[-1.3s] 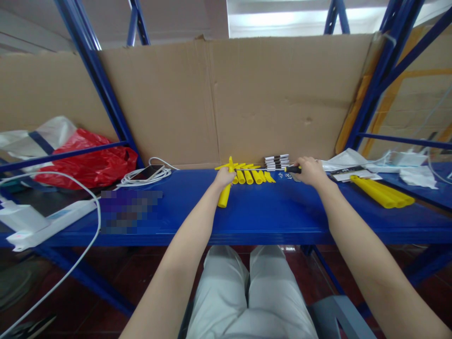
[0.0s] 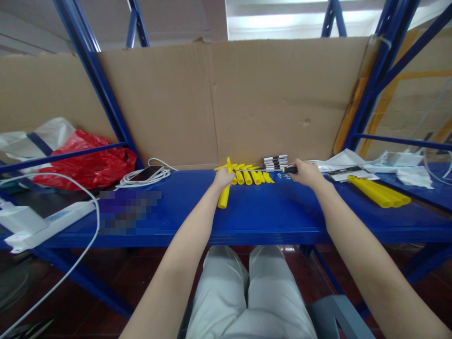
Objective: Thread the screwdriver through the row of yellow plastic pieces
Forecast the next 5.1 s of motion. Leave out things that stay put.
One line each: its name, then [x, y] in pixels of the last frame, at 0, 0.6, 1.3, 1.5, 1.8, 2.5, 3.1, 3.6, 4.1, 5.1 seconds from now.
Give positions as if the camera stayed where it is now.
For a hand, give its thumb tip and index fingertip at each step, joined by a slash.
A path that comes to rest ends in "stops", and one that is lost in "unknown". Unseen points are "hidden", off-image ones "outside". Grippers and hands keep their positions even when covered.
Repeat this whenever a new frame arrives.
right hand: [291, 173]/[290, 166] [293, 170]/[292, 165] [292, 174]/[291, 167] [290, 175]/[288, 171] [291, 175]/[291, 168] [290, 177]/[289, 170] [289, 177]/[288, 170] [289, 177]/[287, 170] [286, 178]/[285, 174] [286, 181]/[285, 177]

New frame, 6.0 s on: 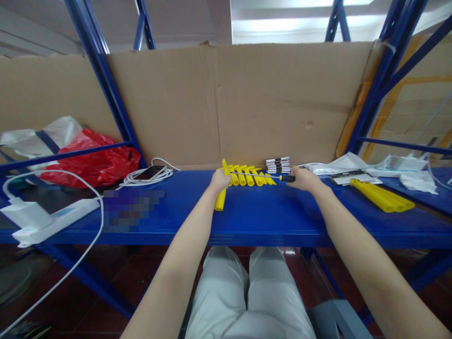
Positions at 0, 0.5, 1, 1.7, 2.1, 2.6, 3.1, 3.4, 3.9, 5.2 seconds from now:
yellow plastic scraper: [222, 187] [223, 187] [222, 188] [223, 188] [222, 187] [222, 188] [223, 188] [223, 187] [234, 189] [246, 191]
black and yellow screwdriver: [273, 177] [273, 177] [273, 177] [273, 176] [273, 176] [273, 176] [274, 177] [274, 179] [258, 192] [253, 192]
left hand: [228, 178]/[231, 178] [228, 178]/[231, 177] [228, 178]/[231, 177] [228, 178]/[231, 178] [228, 178]/[231, 177] [228, 178]/[231, 178] [228, 177]/[231, 177] [229, 176]/[232, 177] [241, 178]/[243, 178] [256, 183]/[257, 184]
right hand: [288, 183]/[289, 177] [288, 183]/[289, 176] [289, 182]/[289, 178] [289, 181]/[289, 177] [288, 181]/[288, 179] [289, 181]/[287, 176] [290, 179]/[289, 175] [290, 181]/[289, 178] [272, 194]/[273, 189] [260, 179]/[262, 180]

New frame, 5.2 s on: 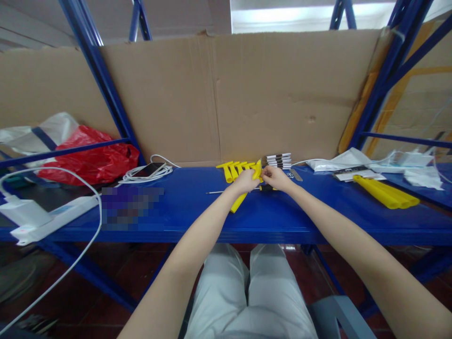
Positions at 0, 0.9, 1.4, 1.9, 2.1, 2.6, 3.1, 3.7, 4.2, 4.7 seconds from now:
yellow plastic scraper: [246, 187] [239, 186] [242, 187] [275, 179] [279, 177] [259, 174] [235, 181] stops
left hand: [256, 180]/[257, 180] [248, 177]/[250, 177] [252, 178]/[255, 177] [284, 174]/[286, 171] [288, 173]/[291, 170] [266, 170]/[267, 162] [243, 175]/[237, 160] [244, 180]/[245, 164] stops
right hand: [261, 176]/[262, 176] [289, 172]/[287, 174] [293, 178]/[290, 178] [295, 172]/[295, 173] [296, 172]/[294, 173] [294, 180]/[286, 178] [291, 179]/[283, 178] [290, 179]/[281, 176] [290, 178]/[280, 175] [287, 170]/[281, 170]

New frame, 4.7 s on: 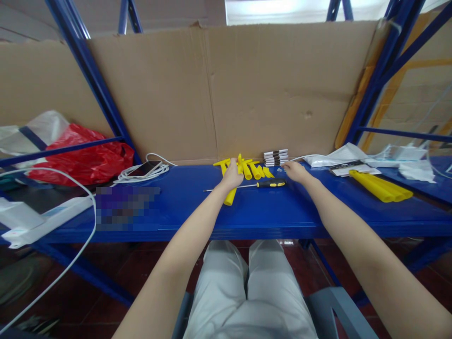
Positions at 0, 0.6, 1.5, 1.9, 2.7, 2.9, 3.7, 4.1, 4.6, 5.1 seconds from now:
black and yellow screwdriver: [251, 186] [251, 185] [284, 162] [285, 161] [284, 161] [284, 160] [282, 162] stops
right hand: [284, 166]/[278, 167] [272, 187]/[266, 183] [301, 163]/[298, 160] [301, 163]/[298, 159] [300, 163]/[298, 159] [300, 163]/[298, 159] [295, 165]/[299, 160] [297, 162]/[295, 158] [296, 163]/[298, 160] [292, 167]/[295, 163]

